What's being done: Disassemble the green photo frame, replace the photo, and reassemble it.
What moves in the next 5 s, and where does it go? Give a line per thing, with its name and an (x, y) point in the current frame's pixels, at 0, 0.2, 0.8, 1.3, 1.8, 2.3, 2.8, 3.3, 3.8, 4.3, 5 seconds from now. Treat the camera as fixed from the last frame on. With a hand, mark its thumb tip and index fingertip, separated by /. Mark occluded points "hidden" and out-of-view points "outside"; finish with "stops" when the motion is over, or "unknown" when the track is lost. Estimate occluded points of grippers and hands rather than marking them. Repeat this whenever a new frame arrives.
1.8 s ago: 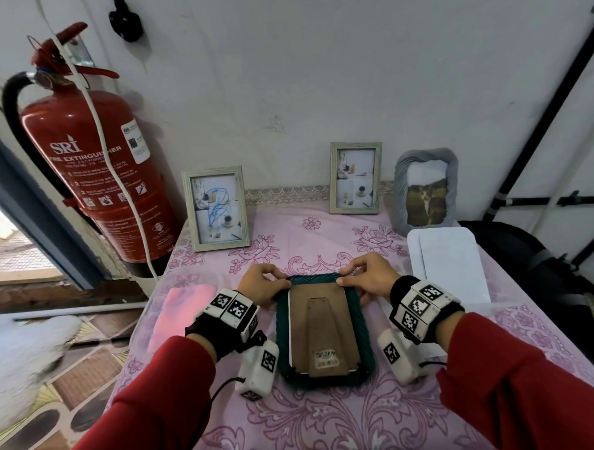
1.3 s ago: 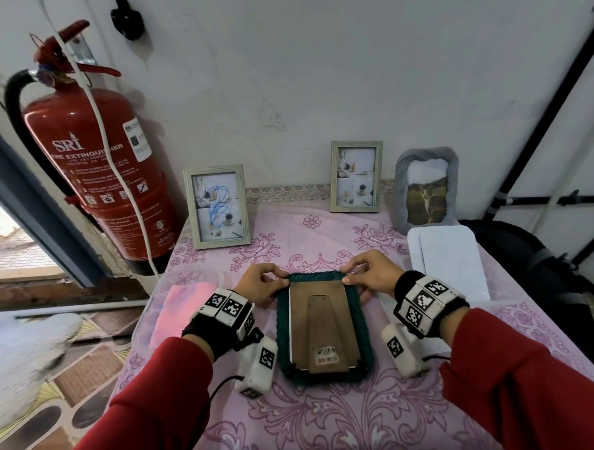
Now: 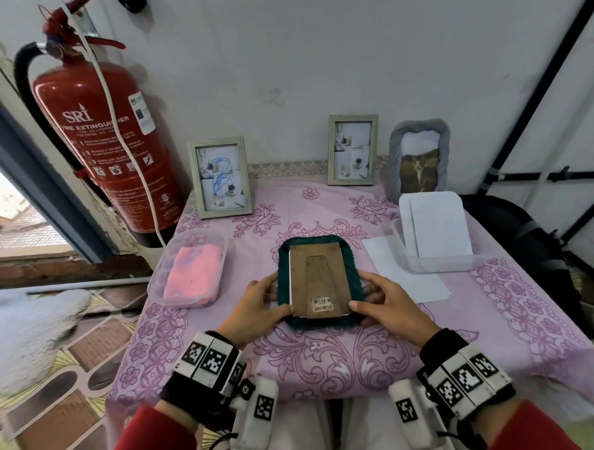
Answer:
brown backing board with stand: (319, 280) (319, 280) (319, 280) (319, 278) (307, 276) (278, 280) (253, 283) (251, 284) stops
white-backed rounded photo: hidden hidden hidden hidden (325, 282) (325, 282) (325, 282) (325, 282) (325, 282) (325, 277) (324, 269)
left hand: (293, 307)/(291, 271) (290, 306)/(294, 272) (289, 300)/(279, 266) (319, 294)/(307, 292) (301, 289)/(293, 285) (278, 293)/(255, 267) (254, 298)/(226, 277) (248, 298)/(222, 282) (249, 299)/(229, 288) (295, 277)/(285, 271) (296, 277)/(287, 271)
right hand: (349, 304)/(354, 270) (351, 305)/(354, 270) (354, 300)/(355, 267) (352, 292)/(347, 275) (346, 293)/(346, 278) (346, 292)/(345, 278) (354, 292)/(346, 278) (357, 291)/(347, 278) (361, 289)/(349, 277) (355, 286)/(350, 275) (353, 295)/(352, 275)

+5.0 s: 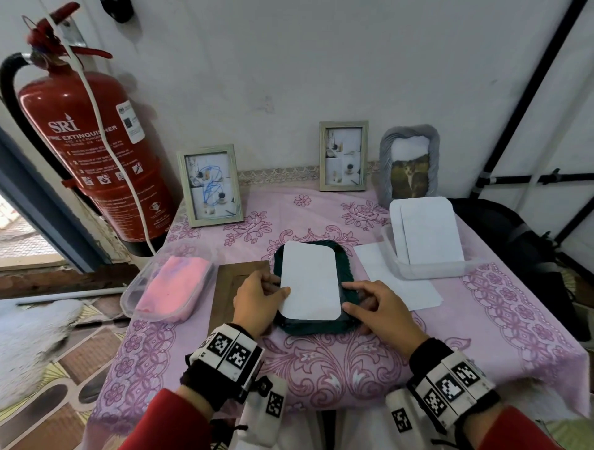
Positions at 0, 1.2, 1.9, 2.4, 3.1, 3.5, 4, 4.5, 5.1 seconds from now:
white-backed rounded photo: (311, 280) (363, 260) (395, 275) (382, 261) stops
white-backed rounded photo: (432, 230) (432, 230) (432, 230) (432, 230) (431, 230) (436, 211) (377, 193) (320, 251) (314, 285)
left hand: (287, 286)/(278, 280) (343, 271)/(338, 261) (384, 287)/(366, 270) (392, 241)/(394, 233) (414, 229)/(405, 210) (412, 210)/(416, 194) (344, 192)/(344, 165) (293, 249)/(289, 223) (290, 281)/(283, 259)
right hand: (344, 304)/(343, 283) (414, 273)/(408, 266) (412, 270)/(408, 267) (445, 233)/(432, 227) (444, 231)/(453, 212) (450, 209)/(462, 198) (400, 191)/(409, 171) (342, 243)/(344, 222) (332, 279)/(326, 269)

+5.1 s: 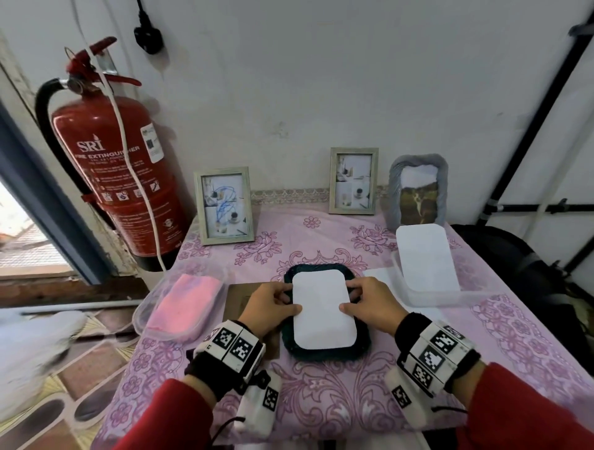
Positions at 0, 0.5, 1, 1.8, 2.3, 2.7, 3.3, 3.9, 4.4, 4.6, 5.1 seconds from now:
brown backing board with stand: (244, 304) (244, 304) (244, 304) (244, 304) (244, 304) (244, 304) (257, 324) (262, 324) (263, 313) (249, 290) (311, 298)
white-backed rounded photo: (323, 309) (323, 311) (325, 309) (326, 311) (326, 311) (327, 311) (323, 311) (326, 311) (341, 308) stops
left hand: (299, 304)/(292, 280) (298, 304)/(291, 282) (299, 297)/(296, 280) (280, 291)/(277, 274) (299, 307)/(296, 295) (280, 295)/(278, 281) (267, 316)/(243, 306) (276, 317)/(239, 289) (247, 283)/(245, 271) (232, 265)/(238, 250) (286, 282)/(283, 271)
right hand: (341, 304)/(335, 293) (341, 307)/(336, 298) (347, 302)/(344, 288) (343, 303)/(346, 284) (342, 306)/(345, 287) (344, 305)/(342, 289) (341, 305)/(343, 285) (345, 301)/(347, 284) (360, 296)/(356, 280) (363, 301)/(354, 281) (354, 303)/(350, 282)

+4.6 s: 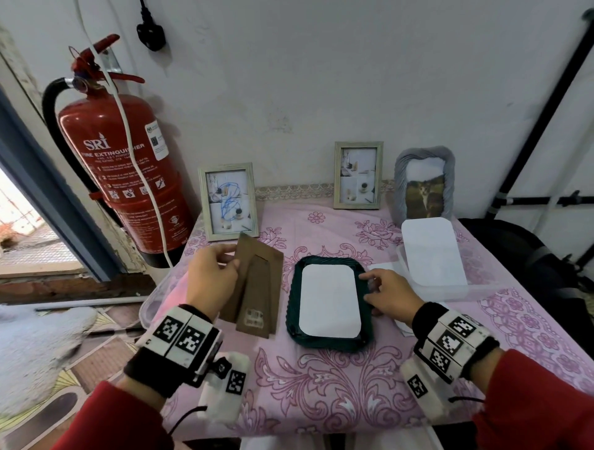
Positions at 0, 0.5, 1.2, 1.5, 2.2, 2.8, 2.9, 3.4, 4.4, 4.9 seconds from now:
brown backing board with stand: (253, 285) (318, 289) (329, 292) (327, 296) (325, 296) (324, 297) (323, 297) (320, 298) (324, 297) (325, 298)
left hand: (237, 260)/(242, 246) (290, 277)/(288, 266) (302, 279)/(298, 269) (296, 283)/(291, 272) (302, 292)/(296, 277) (300, 290)/(294, 275) (299, 289)/(294, 274) (296, 288)/(295, 272) (299, 286)/(297, 275) (299, 293)/(296, 277)
right hand: (369, 296)/(360, 276) (360, 298)/(355, 276) (359, 297)/(354, 277) (352, 288)/(353, 278) (340, 300)/(346, 275) (341, 300)/(350, 272) (341, 295)/(348, 269) (301, 301)/(324, 278) (309, 295)/(324, 272) (371, 290)/(358, 285)

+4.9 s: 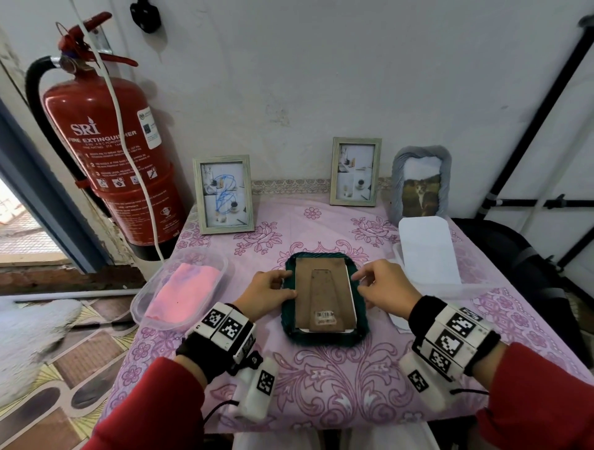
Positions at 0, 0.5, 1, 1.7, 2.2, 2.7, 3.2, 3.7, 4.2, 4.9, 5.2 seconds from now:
brown backing board with stand: (324, 294) (324, 294) (322, 289) (329, 276) (300, 282) (258, 291) (261, 300) (257, 298) stops
green photo frame: (324, 299) (325, 299) (323, 301) (326, 303) (326, 303) (323, 299) (339, 301) stops
white-backed rounded photo: (343, 321) (343, 321) (343, 321) (343, 321) (343, 321) (343, 321) (343, 321) (343, 321) (345, 303) (343, 295) (347, 286)
left hand: (296, 289)/(292, 273) (325, 303)/(301, 310) (314, 291)/(306, 300) (313, 281)/(310, 288) (278, 276)/(273, 266) (235, 279)/(229, 267) (237, 292)/(234, 282) (304, 293)/(303, 287) (308, 299)/(308, 297) (308, 288)/(310, 285) (308, 297)/(310, 284)
right hand: (368, 287)/(354, 281) (350, 326)/(341, 285) (346, 334)/(341, 284) (353, 281)/(355, 260) (333, 287)/(329, 265) (360, 294)/(355, 279) (381, 302)/(368, 280) (372, 298)/(365, 291) (371, 303)/(367, 309) (364, 296)/(367, 300) (370, 289)/(373, 289)

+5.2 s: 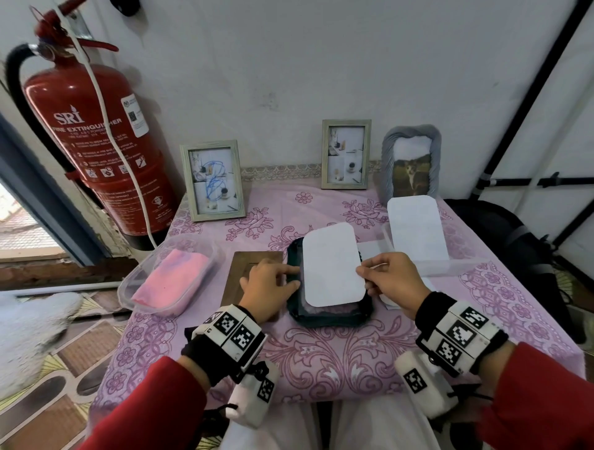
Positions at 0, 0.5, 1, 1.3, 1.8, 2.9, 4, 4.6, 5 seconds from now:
brown backing board with stand: (247, 280) (247, 280) (247, 280) (247, 280) (255, 285) (256, 252) (317, 275) stops
white-backed rounded photo: (333, 264) (336, 273) (332, 275) (330, 276) (335, 278) (335, 278) (335, 278) hidden hidden
left hand: (298, 278)/(300, 265) (302, 288)/(295, 269) (297, 279)/(298, 269) (302, 283)/(298, 271) (264, 272)/(250, 264) (234, 237)/(235, 222) (298, 268)/(289, 255) (286, 275)/(287, 268) (287, 279)/(286, 269)
right hand: (359, 269)/(362, 268) (363, 274)/(364, 273) (357, 279)/(359, 275) (355, 284)/(357, 279) (363, 279)/(355, 272) (363, 287)/(357, 273) (348, 287)/(343, 273) (340, 285)/(342, 274) (339, 288)/(342, 274)

